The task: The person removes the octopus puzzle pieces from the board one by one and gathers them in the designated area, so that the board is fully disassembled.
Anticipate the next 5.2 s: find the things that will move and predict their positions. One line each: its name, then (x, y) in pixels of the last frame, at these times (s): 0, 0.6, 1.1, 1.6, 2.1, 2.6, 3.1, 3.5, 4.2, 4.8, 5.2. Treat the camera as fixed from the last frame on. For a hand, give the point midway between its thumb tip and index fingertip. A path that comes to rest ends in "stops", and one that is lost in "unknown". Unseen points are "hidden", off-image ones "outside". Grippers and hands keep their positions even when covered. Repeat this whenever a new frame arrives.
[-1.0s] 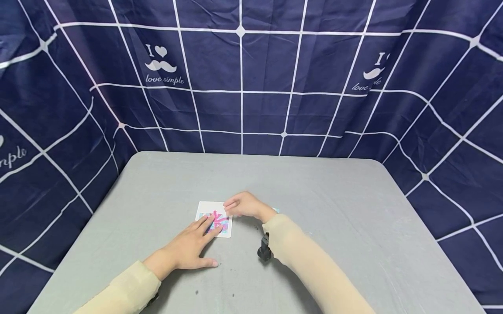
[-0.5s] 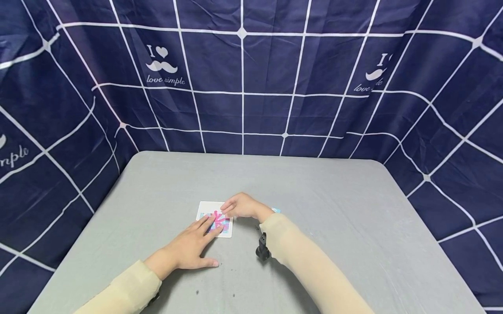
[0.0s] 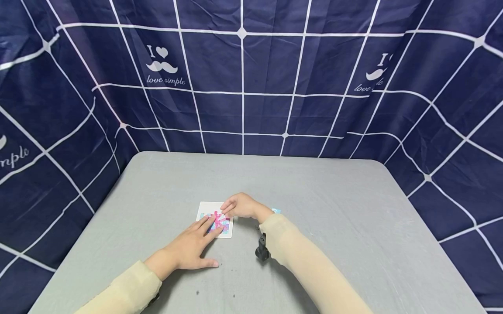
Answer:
light blue and pink puzzle edge piece: (225, 218) (225, 218) (226, 219) (231, 216) (242, 215) (254, 218) (261, 224) (269, 229) (274, 231) stops
right hand: (231, 216) (231, 217) (233, 217) (239, 214) (251, 214) (263, 217) (271, 223) (278, 227) (285, 230) (287, 228) (286, 225)

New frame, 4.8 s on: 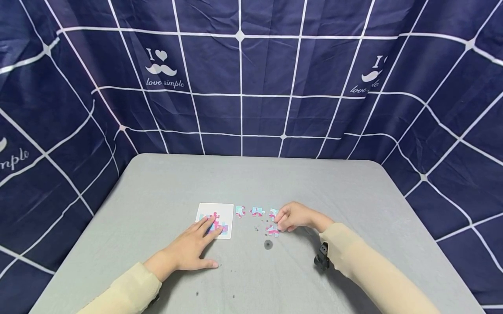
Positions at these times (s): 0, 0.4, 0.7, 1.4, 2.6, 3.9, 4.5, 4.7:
right hand: (285, 227) (284, 224) (280, 221) (266, 219) (238, 222) (224, 218) stops

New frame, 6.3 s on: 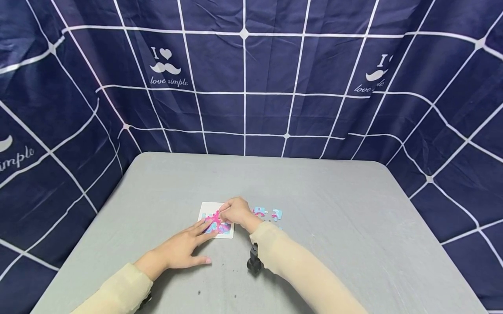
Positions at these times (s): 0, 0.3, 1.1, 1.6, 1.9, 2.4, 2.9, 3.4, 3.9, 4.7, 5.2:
bright pink puzzle piece: (217, 217) (223, 214) (238, 214) (250, 217) (255, 220) (258, 224) stops
right hand: (226, 217) (232, 213) (248, 211) (259, 214) (265, 218) (267, 222) (269, 224) (270, 223) (264, 220) (247, 217) (235, 214)

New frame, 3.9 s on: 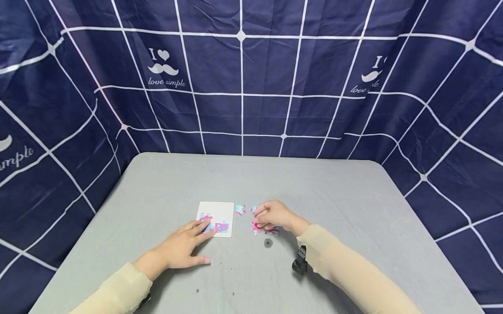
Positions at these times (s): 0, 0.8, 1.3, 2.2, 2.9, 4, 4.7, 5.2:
light blue puzzle edge piece with pink stripe: (206, 216) (206, 216) (206, 216) (206, 216) (205, 216) (205, 216) (217, 210) (227, 209)
right hand: (262, 220) (244, 216) (233, 213) (219, 212) (217, 214) (213, 217) (228, 209) (236, 209)

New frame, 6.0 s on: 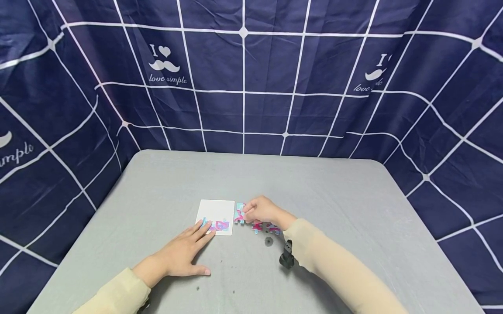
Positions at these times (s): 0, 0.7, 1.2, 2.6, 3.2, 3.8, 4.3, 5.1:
purple, pink and blue puzzle corner piece: (223, 226) (223, 226) (223, 226) (223, 226) (223, 226) (223, 225) (223, 226) (237, 225)
right hand: (250, 217) (251, 224) (251, 224) (233, 219) (232, 221) (230, 220) (231, 223) (245, 222)

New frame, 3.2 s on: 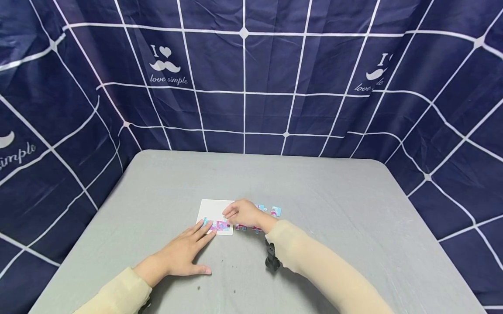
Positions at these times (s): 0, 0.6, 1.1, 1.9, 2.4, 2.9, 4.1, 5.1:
purple, pink and blue puzzle corner piece: (224, 226) (223, 225) (223, 225) (237, 224) (250, 225) (258, 230) (272, 244) (273, 246)
right hand: (232, 220) (231, 219) (231, 223) (245, 221) (258, 223) (267, 227) (283, 242) (281, 236)

